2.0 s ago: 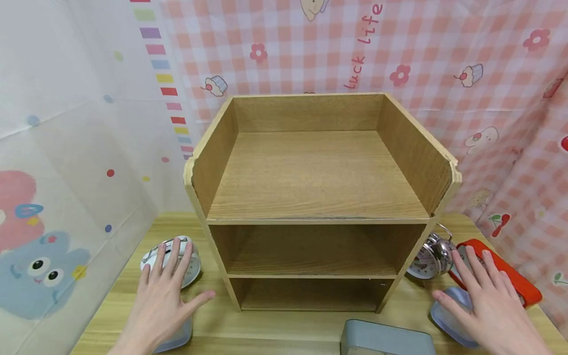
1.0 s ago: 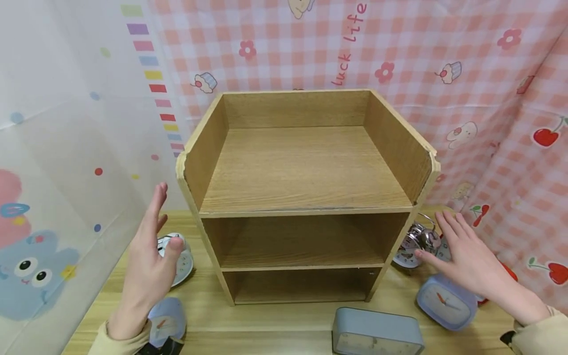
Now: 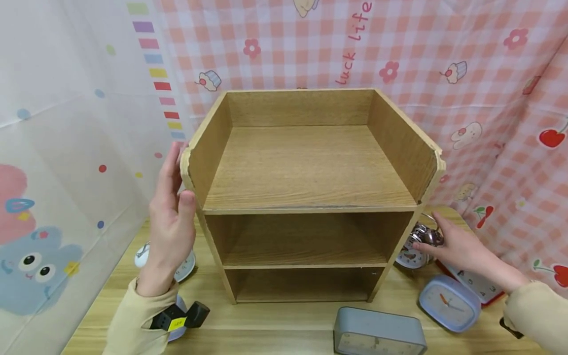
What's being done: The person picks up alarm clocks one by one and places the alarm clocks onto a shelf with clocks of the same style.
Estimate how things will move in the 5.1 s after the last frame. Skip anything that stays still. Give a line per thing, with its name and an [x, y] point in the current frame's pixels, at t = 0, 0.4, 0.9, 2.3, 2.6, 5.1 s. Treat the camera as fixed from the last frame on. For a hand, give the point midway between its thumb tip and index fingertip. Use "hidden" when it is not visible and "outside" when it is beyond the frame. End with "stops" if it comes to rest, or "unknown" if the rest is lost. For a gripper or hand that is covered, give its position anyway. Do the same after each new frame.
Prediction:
silver twin-bell alarm clock: [418, 246] [418, 245] [418, 245] [432, 233] [443, 231] [389, 187]
left hand: [190, 164] [195, 153] stops
right hand: [414, 224] [411, 235] [413, 242] [430, 234] [445, 230] [418, 181]

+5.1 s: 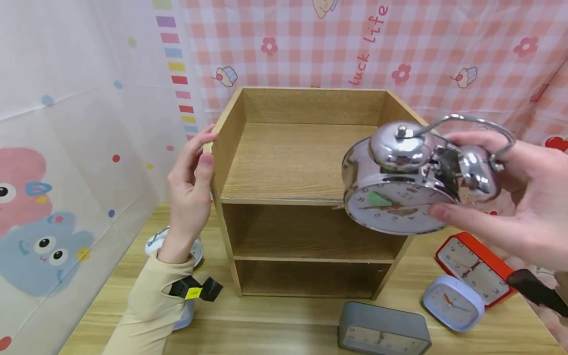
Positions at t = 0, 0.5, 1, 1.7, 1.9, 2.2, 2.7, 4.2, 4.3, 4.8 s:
silver twin-bell alarm clock: [406, 180] [348, 149] [310, 140] [278, 135] [275, 132] [270, 131] [264, 133] stops
right hand: [432, 177] [363, 145] [318, 133] [291, 128] [288, 124] [282, 123] [275, 125] [277, 124] [276, 123] [280, 103]

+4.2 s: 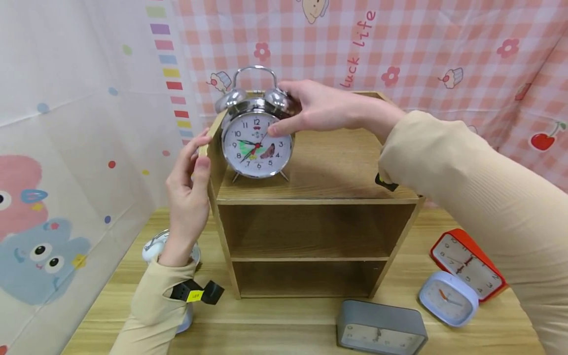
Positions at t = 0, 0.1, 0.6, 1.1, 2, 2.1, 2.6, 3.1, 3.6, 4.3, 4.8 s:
left hand: [211, 147] [211, 147] [212, 147] [206, 143] [180, 177] [179, 180] [171, 197] [156, 205] [142, 223] [160, 232] [173, 234]
right hand: [270, 126] [269, 125] [273, 106] [313, 99] [416, 128] [419, 129] [416, 144] [410, 154] [409, 165] stops

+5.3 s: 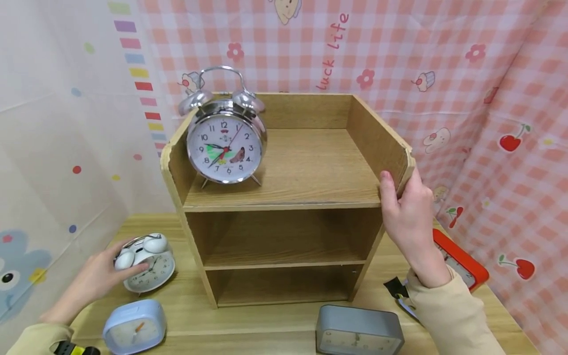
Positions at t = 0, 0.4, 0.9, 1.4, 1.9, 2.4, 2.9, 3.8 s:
white twin-bell alarm clock: [147, 265] [147, 265] [148, 266] [136, 259] [123, 257] [115, 268] [124, 274] [200, 264]
left hand: [148, 248] [147, 249] [149, 251] [136, 246] [116, 247] [107, 257] [113, 265] [194, 258]

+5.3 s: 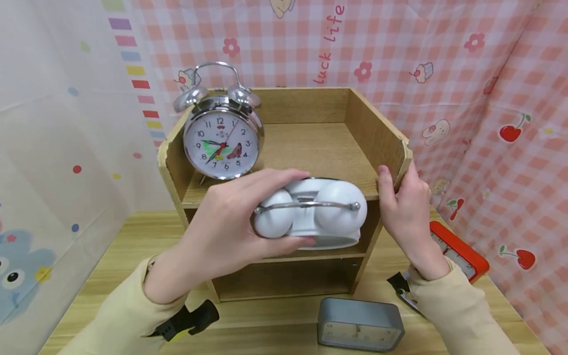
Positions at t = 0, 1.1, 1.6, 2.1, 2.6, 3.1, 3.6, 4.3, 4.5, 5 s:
white twin-bell alarm clock: [316, 213] [340, 142] [341, 141] [344, 136] [345, 134] stops
left hand: [305, 207] [335, 127] [341, 122] [341, 113] [340, 112] [341, 111] [340, 106] [336, 126] [331, 163] [315, 239]
right hand: [381, 164] [381, 166] [381, 167] [381, 165] [381, 164] [382, 164] [381, 165] [377, 179] stops

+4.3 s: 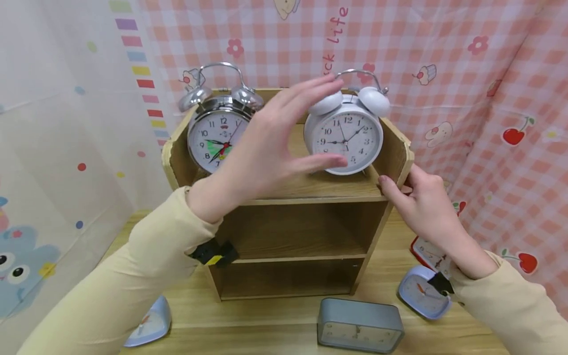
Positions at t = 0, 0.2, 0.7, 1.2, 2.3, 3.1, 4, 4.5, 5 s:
grey rectangular alarm clock: [360, 325] [360, 325] [360, 325] [360, 325] [360, 325] [360, 325] [361, 326] [361, 326] [330, 318]
left hand: [338, 127] [332, 163] [315, 238] [310, 274] [306, 292] [345, 302] [350, 310] [347, 311] [315, 308]

